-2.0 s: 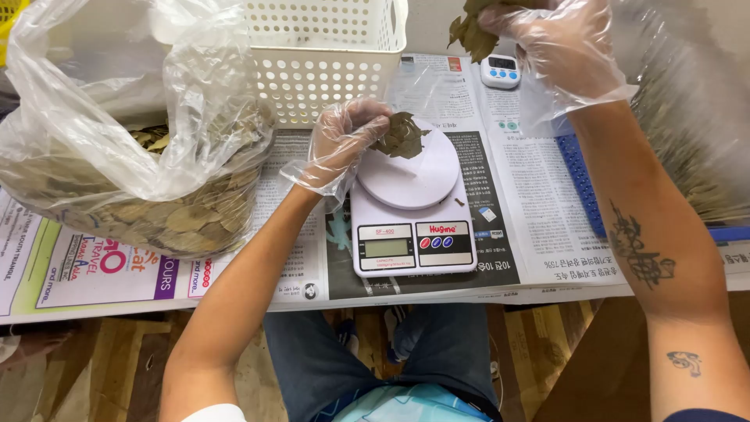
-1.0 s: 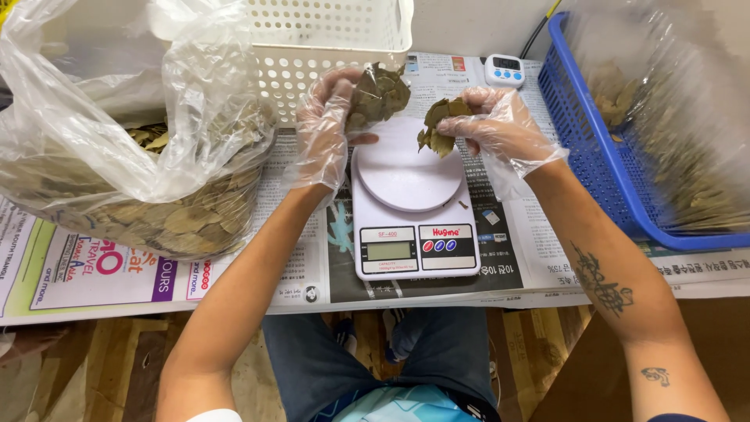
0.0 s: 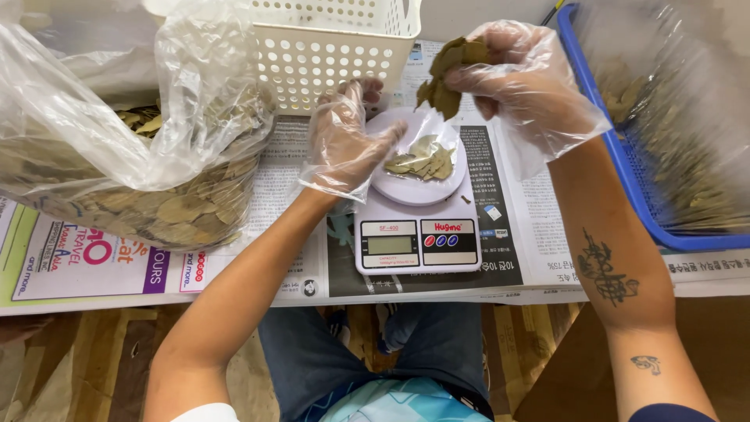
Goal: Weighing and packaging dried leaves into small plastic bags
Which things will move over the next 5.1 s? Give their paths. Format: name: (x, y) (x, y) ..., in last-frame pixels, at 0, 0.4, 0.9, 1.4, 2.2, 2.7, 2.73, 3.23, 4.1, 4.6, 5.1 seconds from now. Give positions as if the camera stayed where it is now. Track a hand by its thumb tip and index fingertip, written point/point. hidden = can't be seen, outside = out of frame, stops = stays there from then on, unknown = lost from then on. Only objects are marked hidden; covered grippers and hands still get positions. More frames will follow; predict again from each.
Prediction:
small clear plastic bag filled with dried leaves: (422, 152) (422, 152) (422, 152) (422, 152) (422, 152) (422, 152) (422, 152) (422, 152) (414, 150) (409, 112) (402, 117)
small bunch of dried leaves: (449, 77) (240, 35) (130, 109) hidden hidden hidden hidden hidden hidden hidden hidden
left hand: (403, 129)/(368, 87) (382, 115)/(368, 107) (367, 117)/(366, 117) (387, 126)/(390, 109) (379, 118)/(365, 113) (391, 106)/(391, 108) (392, 108)/(392, 109) (398, 120)/(399, 111) (408, 168)/(389, 122) (399, 136)/(394, 114) (403, 140)/(402, 112)
right hand: (441, 81)/(453, 70) (253, 18)/(284, 37) (202, 33)/(209, 25) (435, 261)/(434, 242) (410, 258)/(432, 255) (428, 249)/(437, 251) (436, 248)/(440, 250) (505, 221)/(504, 226) (439, 133)/(452, 115) (506, 95)/(472, 91) (446, 140)/(421, 99)

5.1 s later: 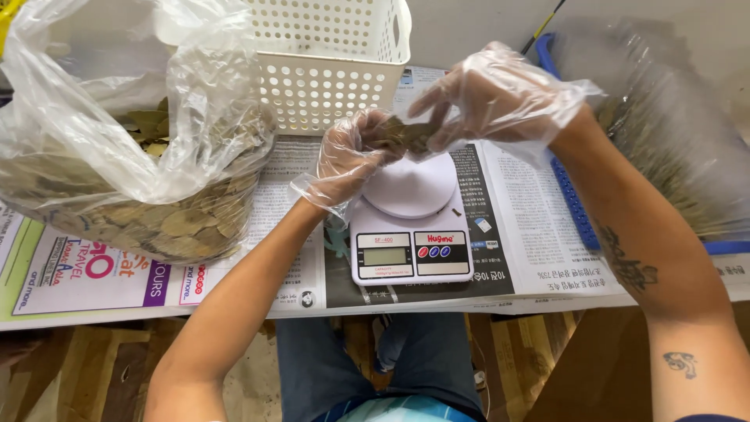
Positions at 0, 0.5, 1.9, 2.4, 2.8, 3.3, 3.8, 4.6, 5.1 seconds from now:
small clear plastic bag filled with dried leaves: (401, 132) (418, 127) (681, 166) (699, 162) (582, 165) (609, 100) (598, 88) (607, 78) hidden
left hand: (402, 153)/(401, 127) (407, 151)/(407, 127) (747, 142)/(720, 139) (669, 163)/(678, 162) (573, 160)/(566, 165) (605, 138)/(611, 66) (579, 123)/(599, 56) (595, 114)/(602, 40) (454, 265)/(469, 257)
right hand: (442, 153)/(418, 115) (450, 81)/(449, 69) (677, 193)/(673, 166) (732, 171)/outside (593, 187)/(589, 188) (577, 162)/(563, 180) (585, 127)/(559, 148) (547, 180)/(545, 185) (568, 164)/(567, 153)

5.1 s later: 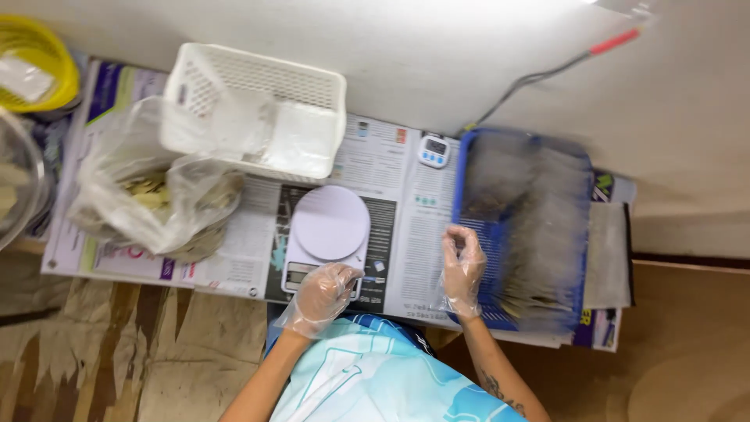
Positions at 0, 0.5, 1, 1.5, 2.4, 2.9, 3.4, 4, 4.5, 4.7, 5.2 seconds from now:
small clear plastic bag: hidden hidden hidden (293, 136) (246, 117) (282, 191) (311, 193) (324, 219) (319, 222) (312, 219) (283, 226)
left hand: (353, 282)/(363, 279) (285, 259)/(294, 254) (238, 158)/(244, 131) (202, 175)/(198, 146) (206, 155)/(169, 105) (269, 179)/(267, 182) (298, 201)/(294, 205) (313, 230)/(304, 233) (308, 231)/(297, 227) (301, 225)/(293, 218) (265, 199)/(296, 206)
right hand: (446, 237)/(447, 230) (281, 206)/(267, 202) (238, 134)/(229, 114) (263, 107)/(264, 106) (261, 120)/(268, 118) (300, 176)/(301, 192) (358, 199)/(365, 189) (343, 228)/(355, 207) (330, 232)/(336, 228) (319, 230)/(328, 218) (346, 213)/(298, 210)

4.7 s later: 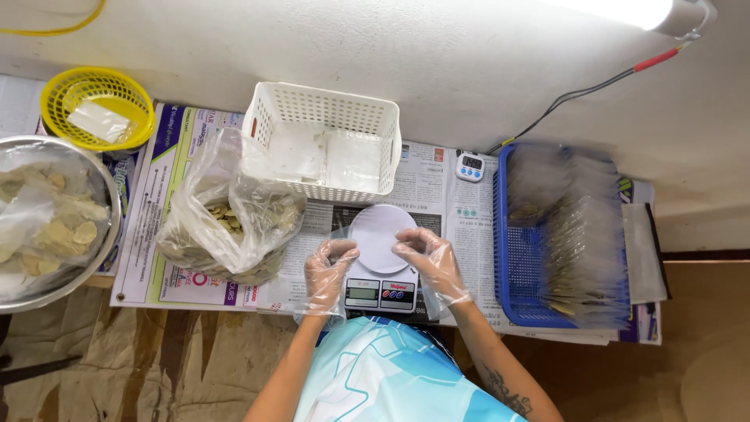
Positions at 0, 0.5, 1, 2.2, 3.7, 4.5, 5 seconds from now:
small clear plastic bag: (375, 240) (358, 247) (326, 243) (265, 286) (247, 280) (247, 278) (255, 278)
left hand: (361, 248)/(352, 242) (339, 223)/(363, 228) (345, 265)/(326, 194) (252, 294)/(242, 264) (244, 293)/(237, 264) (243, 296)/(238, 262) (244, 292)/(245, 256)
right hand: (390, 249)/(394, 238) (424, 229)/(372, 231) (429, 243)/(359, 232) (231, 245)/(222, 235) (254, 221)/(256, 211) (238, 236)/(232, 195) (248, 214)/(257, 189)

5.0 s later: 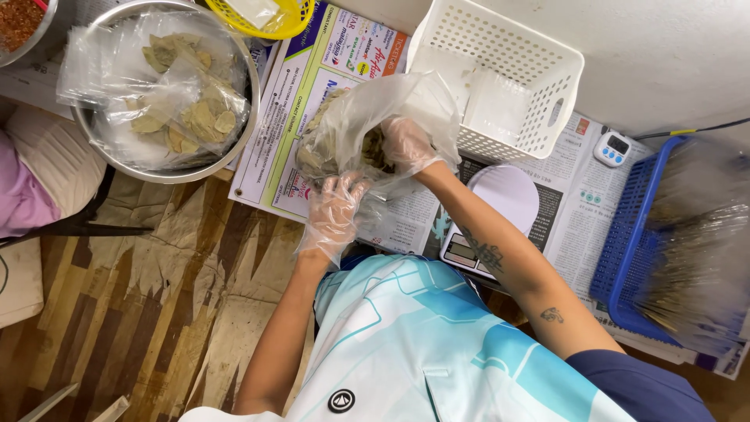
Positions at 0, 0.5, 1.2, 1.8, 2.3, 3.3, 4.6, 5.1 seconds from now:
small clear plastic bag: (369, 211) (370, 212) (374, 205) (405, 202) (430, 209) (455, 279) (417, 222) (438, 236)
handful of dried bay leaves: hidden (374, 153) (405, 143) (535, 169) (522, 200) (497, 201) (507, 203) (503, 204)
left hand: (355, 222)/(365, 187) (357, 217)/(367, 183) (363, 219)/(369, 178) (400, 213)/(409, 168) (432, 209)/(431, 170) (454, 278)/(446, 254) (417, 244)/(418, 194) (445, 255)/(441, 205)
right hand: (368, 143)/(382, 119) (373, 169)/(376, 134) (401, 143)/(392, 125) (531, 169)/(563, 162) (514, 205)/(533, 190) (482, 213)/(493, 184) (438, 201)/(438, 197) (501, 208)/(509, 194)

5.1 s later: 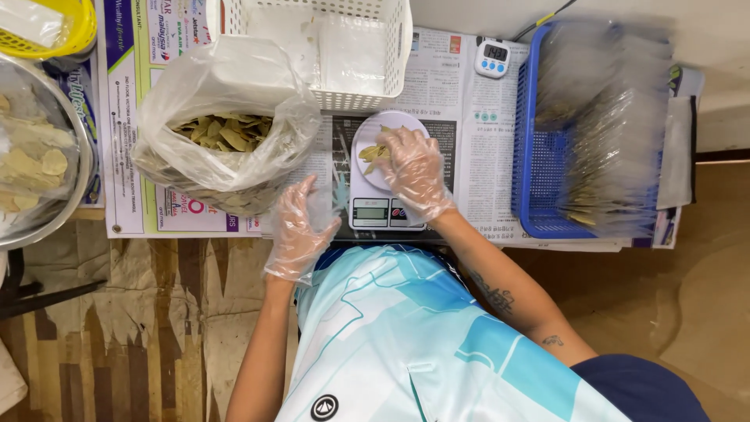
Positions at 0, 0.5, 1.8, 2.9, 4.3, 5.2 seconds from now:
small clear plastic bag: (322, 207) (362, 215) (345, 183) (379, 165) (373, 152) (385, 150)
handful of dried bay leaves: (384, 154) (396, 154) (389, 150) (387, 152) (366, 151) (378, 149)
left hand: (338, 224)/(313, 176) (374, 226)/(347, 184) (352, 199)/(344, 147) (374, 180)/(375, 130) (352, 144)/(354, 136) (371, 156)/(373, 146)
right hand: (377, 159)/(378, 142) (429, 170)/(429, 149) (405, 164)/(405, 140) (390, 168)/(406, 149) (382, 153)/(388, 142) (381, 164)/(396, 140)

